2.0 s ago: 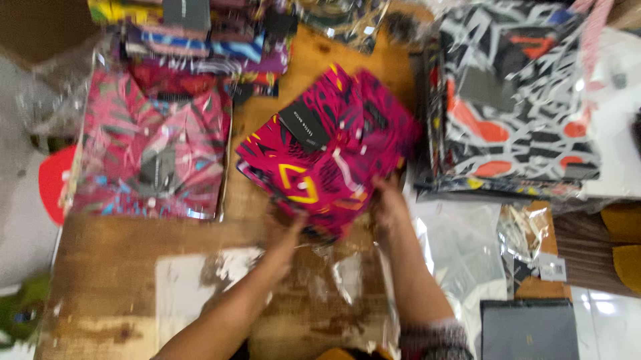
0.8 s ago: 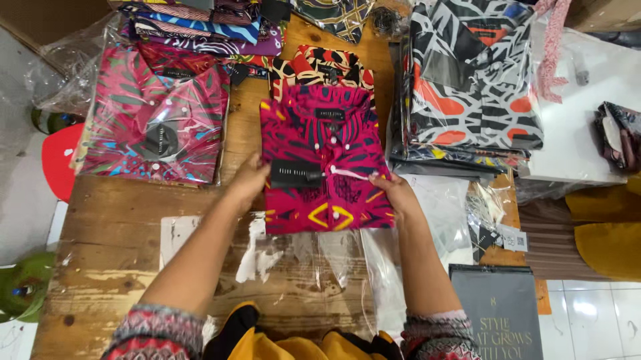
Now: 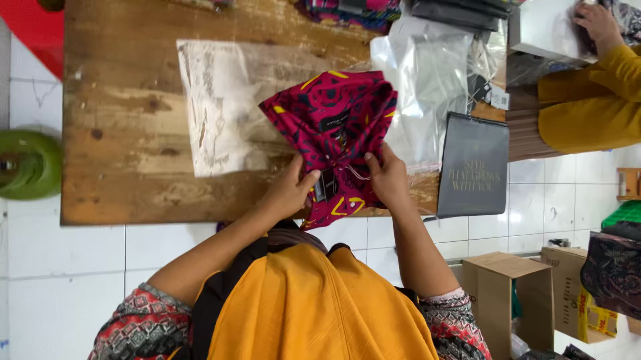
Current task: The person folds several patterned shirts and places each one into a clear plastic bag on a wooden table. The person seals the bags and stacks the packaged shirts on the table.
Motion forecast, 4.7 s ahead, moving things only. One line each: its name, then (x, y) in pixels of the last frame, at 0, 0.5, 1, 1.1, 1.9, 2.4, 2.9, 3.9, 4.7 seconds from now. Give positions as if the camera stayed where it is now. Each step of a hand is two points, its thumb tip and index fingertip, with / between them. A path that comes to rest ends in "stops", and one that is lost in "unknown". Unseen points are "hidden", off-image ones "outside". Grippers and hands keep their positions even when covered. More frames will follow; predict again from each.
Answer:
magenta shirt with navy and yellow pattern: (337, 145) (395, 163) (446, 131) (450, 135) (430, 122) (421, 112) (422, 123) (427, 135) (315, 174)
clear plastic bag: (262, 108) (262, 108) (263, 112) (262, 115) (259, 113) (245, 118) (190, 102) (223, 127) (225, 127)
left hand: (317, 174)/(313, 158) (379, 176)/(376, 147) (334, 179)/(321, 165) (330, 179)/(321, 167) (297, 160)/(297, 146) (284, 157)/(277, 140) (236, 171)/(233, 166) (280, 182)/(283, 167) (301, 160)/(301, 147)
right hand: (368, 152)/(373, 138) (388, 172)/(391, 169) (446, 151)/(450, 145) (448, 151)/(453, 144) (433, 142)/(436, 129) (427, 133)/(428, 123) (428, 137)/(425, 127) (431, 151)/(429, 145) (356, 182)/(344, 179)

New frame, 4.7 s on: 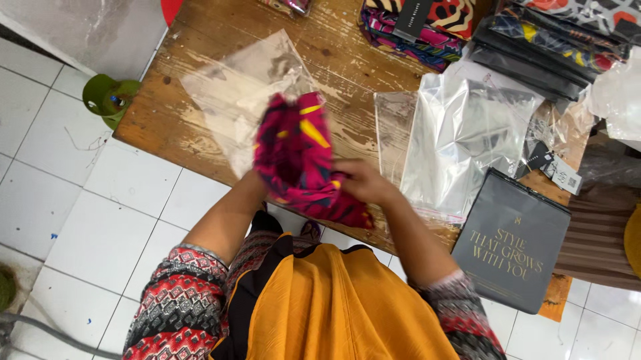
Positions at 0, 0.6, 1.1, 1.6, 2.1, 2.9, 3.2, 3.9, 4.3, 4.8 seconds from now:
magenta shirt with navy and yellow pattern: (301, 160) (318, 154) (319, 162) (325, 140) (321, 138) (314, 129) (303, 132) (289, 120) (290, 116) (300, 141)
clear plastic bag: (250, 100) (272, 99) (257, 87) (295, 70) (299, 59) (292, 84) (282, 87) (276, 68) (271, 74) (278, 98)
left hand: (300, 149)/(304, 137) (280, 126)/(280, 124) (291, 149)/(310, 112) (272, 130)/(289, 108) (283, 116)/(283, 91) (281, 117)/(277, 112) (273, 117)/(283, 118) (339, 137)/(341, 130) (266, 112)/(262, 111) (269, 136)/(260, 119)
right hand: (336, 183)/(326, 175) (328, 165)/(321, 155) (337, 175)/(334, 166) (333, 150)/(337, 144) (328, 147)/(333, 141) (321, 155)/(325, 154) (306, 150)/(312, 142) (301, 149)/(299, 131) (290, 132)/(300, 120) (337, 127)/(336, 115)

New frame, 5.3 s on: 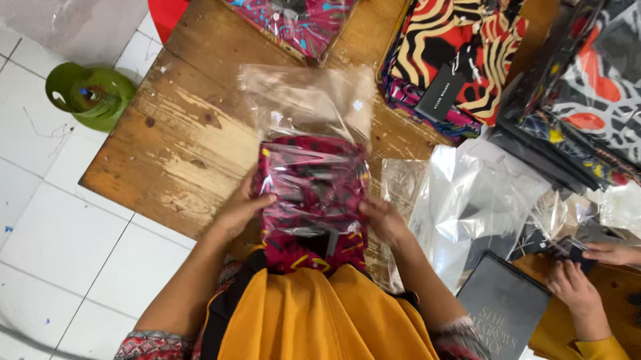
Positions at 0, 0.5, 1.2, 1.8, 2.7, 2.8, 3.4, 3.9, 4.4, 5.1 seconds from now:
magenta shirt with navy and yellow pattern: (312, 203) (339, 212) (340, 216) (358, 324) (275, 182) (282, 163) (273, 163) (286, 205) (321, 213) (327, 167)
clear plastic bag: (309, 150) (341, 179) (342, 189) (360, 311) (275, 182) (280, 163) (271, 163) (288, 212) (322, 223) (326, 171)
left hand: (273, 198)/(263, 164) (288, 236)/(282, 204) (289, 245)/(282, 228) (276, 232)/(285, 234) (338, 222)/(331, 181) (314, 247)/(309, 213) (276, 244)/(266, 241) (171, 224)/(183, 223) (209, 237)/(210, 230) (271, 251)/(271, 250)
right hand: (357, 205)/(353, 195) (378, 264)/(392, 236) (374, 265)/(377, 254) (497, 308)/(478, 294) (377, 245)/(375, 235) (365, 235)/(369, 221) (352, 182)/(354, 181) (419, 177)/(423, 171) (473, 233)/(475, 237) (312, 252)/(307, 249)

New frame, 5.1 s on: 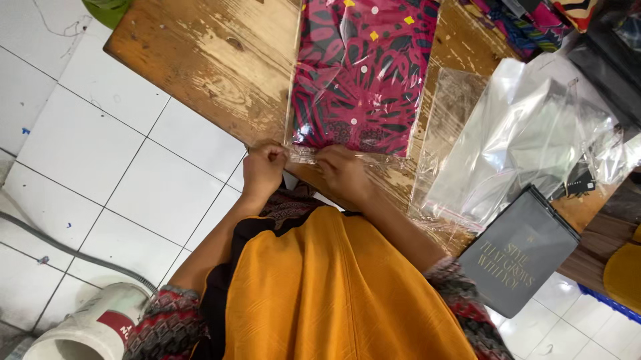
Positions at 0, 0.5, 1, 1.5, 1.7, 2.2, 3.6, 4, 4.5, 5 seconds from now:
magenta shirt with navy and yellow pattern: (363, 70) (366, 74) (354, 74) (358, 73) (353, 74) (354, 81) (353, 87) (345, 82) (336, 83) (353, 68)
clear plastic bag: (361, 75) (364, 78) (353, 79) (357, 78) (352, 78) (352, 85) (353, 87) (345, 82) (336, 83) (353, 68)
left hand: (284, 156)/(283, 155) (285, 153)/(290, 154) (282, 149)/(281, 151) (286, 148)/(289, 153) (284, 148)/(289, 152) (274, 147)/(273, 151) (287, 152)/(289, 144) (276, 135)/(264, 126) (279, 109)/(276, 106) (274, 59)/(276, 43)
right hand: (328, 161)/(324, 156) (296, 161)/(295, 157) (298, 160)/(296, 155) (288, 160)/(285, 158) (284, 160)/(284, 155) (457, 226)/(454, 217) (388, 166)/(387, 161) (390, 151)/(398, 152) (322, 148)/(332, 116) (432, 72)/(433, 65)

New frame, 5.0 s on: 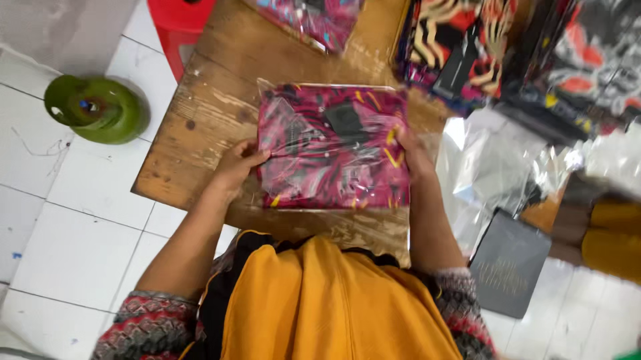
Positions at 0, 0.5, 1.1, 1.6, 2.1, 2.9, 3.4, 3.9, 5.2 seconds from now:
magenta shirt with navy and yellow pattern: (334, 147) (317, 154) (322, 156) (355, 141) (396, 156) (420, 200) (396, 197) (407, 162) outside
clear plastic bag: (334, 147) (317, 154) (322, 156) (355, 141) (396, 156) (420, 201) (397, 198) (408, 163) outside
bagged pink shirt with blue accents: (309, 20) (309, 20) (309, 20) (309, 20) outside outside outside outside hidden
left hand: (267, 159)/(261, 142) (254, 159)/(247, 139) (255, 145)/(257, 130) (249, 28)/(236, 28) outside outside outside outside outside
right hand: (397, 135)/(394, 128) (372, 171)/(380, 157) (378, 178)/(385, 175) (365, 182)/(360, 182) (406, 189)/(409, 197) (433, 230)/(443, 227) (417, 223)/(426, 219) (420, 178)/(421, 170) outside

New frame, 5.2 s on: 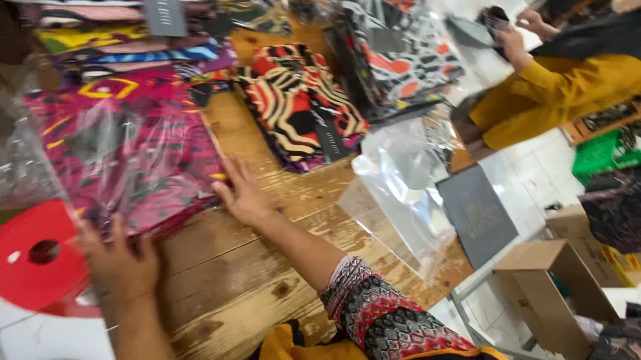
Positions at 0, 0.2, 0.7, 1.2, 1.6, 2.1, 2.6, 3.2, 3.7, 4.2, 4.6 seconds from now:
magenta shirt with navy and yellow pattern: (125, 150) (152, 164) stops
clear plastic bag: (125, 150) (151, 164) stops
clear plastic bag: (386, 220) (386, 220) (402, 203) (413, 204) (419, 204) (462, 180) (471, 177) (363, 273) (284, 273) (287, 272) (307, 293)
clear plastic bag: hidden hidden (409, 195) (415, 195) (415, 196) (458, 181) (465, 182) (365, 271) (290, 268) (393, 192) (428, 181)
left hand: (145, 240)/(107, 223) (149, 244)/(118, 236) (390, 207)/(380, 198) (383, 201)/(375, 193) (373, 195)/(367, 191) (421, 174)/(411, 148) (424, 154)/(412, 133) (285, 304)/(288, 305) (260, 341)/(257, 346) (259, 338)/(252, 338) (356, 252)/(342, 241)
right hand: (214, 193)/(220, 165) (268, 191)/(271, 167) (429, 163)/(434, 150) (432, 185)/(435, 177) (429, 185)/(431, 180) (459, 172)/(460, 169) (497, 190)/(492, 190) (328, 217)/(323, 207) (346, 228)/(350, 228) (436, 172)/(440, 169) (472, 164)/(483, 154)

